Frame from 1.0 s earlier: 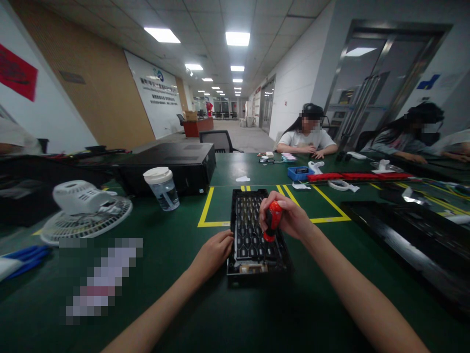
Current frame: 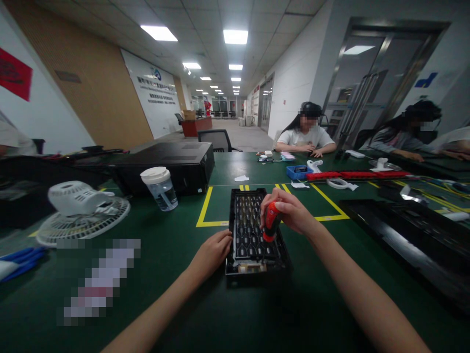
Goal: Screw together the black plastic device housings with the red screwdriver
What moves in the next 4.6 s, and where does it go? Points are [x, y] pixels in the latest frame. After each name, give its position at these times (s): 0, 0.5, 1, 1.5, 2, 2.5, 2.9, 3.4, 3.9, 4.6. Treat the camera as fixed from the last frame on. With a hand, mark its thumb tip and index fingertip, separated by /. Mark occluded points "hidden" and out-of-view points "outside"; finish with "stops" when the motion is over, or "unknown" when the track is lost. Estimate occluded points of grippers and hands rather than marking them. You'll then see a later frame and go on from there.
right hand: [275, 205]/[274, 207] [272, 206]/[275, 209] [268, 204]/[275, 210] [267, 202]/[277, 208] [267, 201]/[277, 209] [266, 202]/[278, 211] [265, 203]/[276, 210] [263, 208]/[256, 215] [272, 197]/[270, 215] [270, 202]/[264, 213]

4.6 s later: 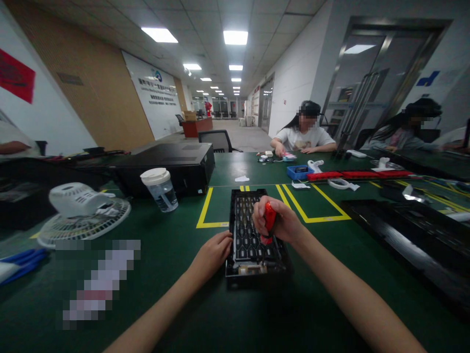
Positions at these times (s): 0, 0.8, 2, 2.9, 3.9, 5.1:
red and black screwdriver: [267, 230] [267, 231] [265, 231] [266, 231] [281, 220] [288, 217]
left hand: [231, 245]/[234, 243] [230, 244]/[235, 243] [231, 245]/[234, 243] [231, 245]/[235, 243] [241, 237]/[241, 236] [252, 231]/[254, 229]
right hand: [270, 204]/[264, 215] [270, 205]/[264, 211] [267, 207]/[263, 210] [266, 205]/[264, 208] [291, 188]/[286, 195] [308, 183]/[301, 189]

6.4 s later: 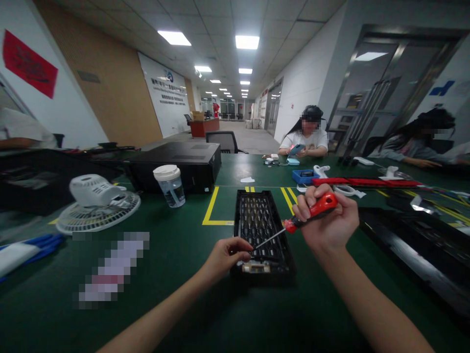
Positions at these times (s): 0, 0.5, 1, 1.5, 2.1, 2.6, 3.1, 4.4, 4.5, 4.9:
red and black screwdriver: [297, 222] [296, 223] [296, 223] [295, 224] [301, 235] [298, 235] [293, 232] [265, 222] [264, 222] [261, 224]
left hand: [249, 256]/[251, 250] [249, 256]/[253, 251] [249, 254]/[254, 251] [250, 255]/[254, 251] [252, 261]/[257, 258] [252, 261]/[261, 254] [241, 244]/[247, 239] [236, 286]/[245, 251] stops
right hand: [339, 193]/[325, 199] [337, 193]/[323, 200] [337, 194]/[324, 201] [337, 194]/[323, 202] [352, 199]/[332, 224] [342, 198]/[328, 221] [330, 196]/[319, 218] [274, 186]/[271, 203] [274, 186]/[271, 203] [267, 189]/[264, 207]

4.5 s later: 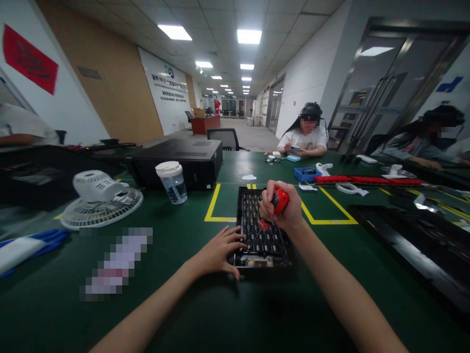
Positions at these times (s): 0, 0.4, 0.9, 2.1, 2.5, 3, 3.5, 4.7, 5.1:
red and black screwdriver: [268, 219] [265, 220] [260, 224] [251, 229] [249, 228] [248, 227] [247, 229] [248, 228] [251, 227]
right hand: [278, 183]/[275, 200] [271, 186]/[268, 203] [263, 191]/[260, 207] [254, 204]/[242, 214] [251, 204]/[241, 213] [249, 204]/[241, 211] [245, 206]/[238, 211] [244, 206]/[250, 208] [244, 205]/[252, 206]

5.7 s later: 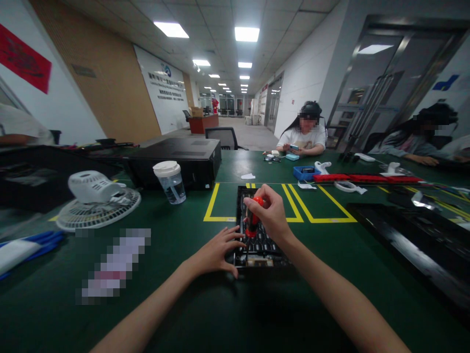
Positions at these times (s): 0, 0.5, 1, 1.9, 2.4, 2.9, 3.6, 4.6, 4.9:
left hand: [238, 279]/[247, 246] [237, 246]/[242, 237] stops
right hand: [247, 201]/[258, 204] [247, 201]/[244, 207] [249, 200]/[245, 203] [255, 198]/[242, 204] [254, 201]/[243, 205] [254, 201]/[248, 202] [248, 202]/[251, 204] [247, 204]/[258, 210] [248, 204]/[258, 207]

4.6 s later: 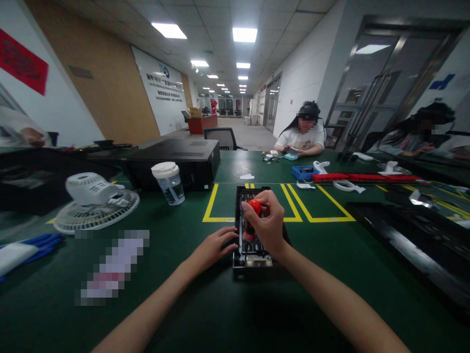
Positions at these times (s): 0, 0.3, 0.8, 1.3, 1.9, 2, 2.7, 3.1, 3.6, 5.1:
right hand: [245, 205]/[255, 210] [246, 204]/[255, 207] [246, 201]/[256, 204] [262, 195]/[241, 200] [254, 198]/[233, 201] [254, 200]/[233, 208] [255, 199]/[240, 211] [255, 199]/[241, 210] [253, 200]/[241, 209] [248, 203]/[247, 206]

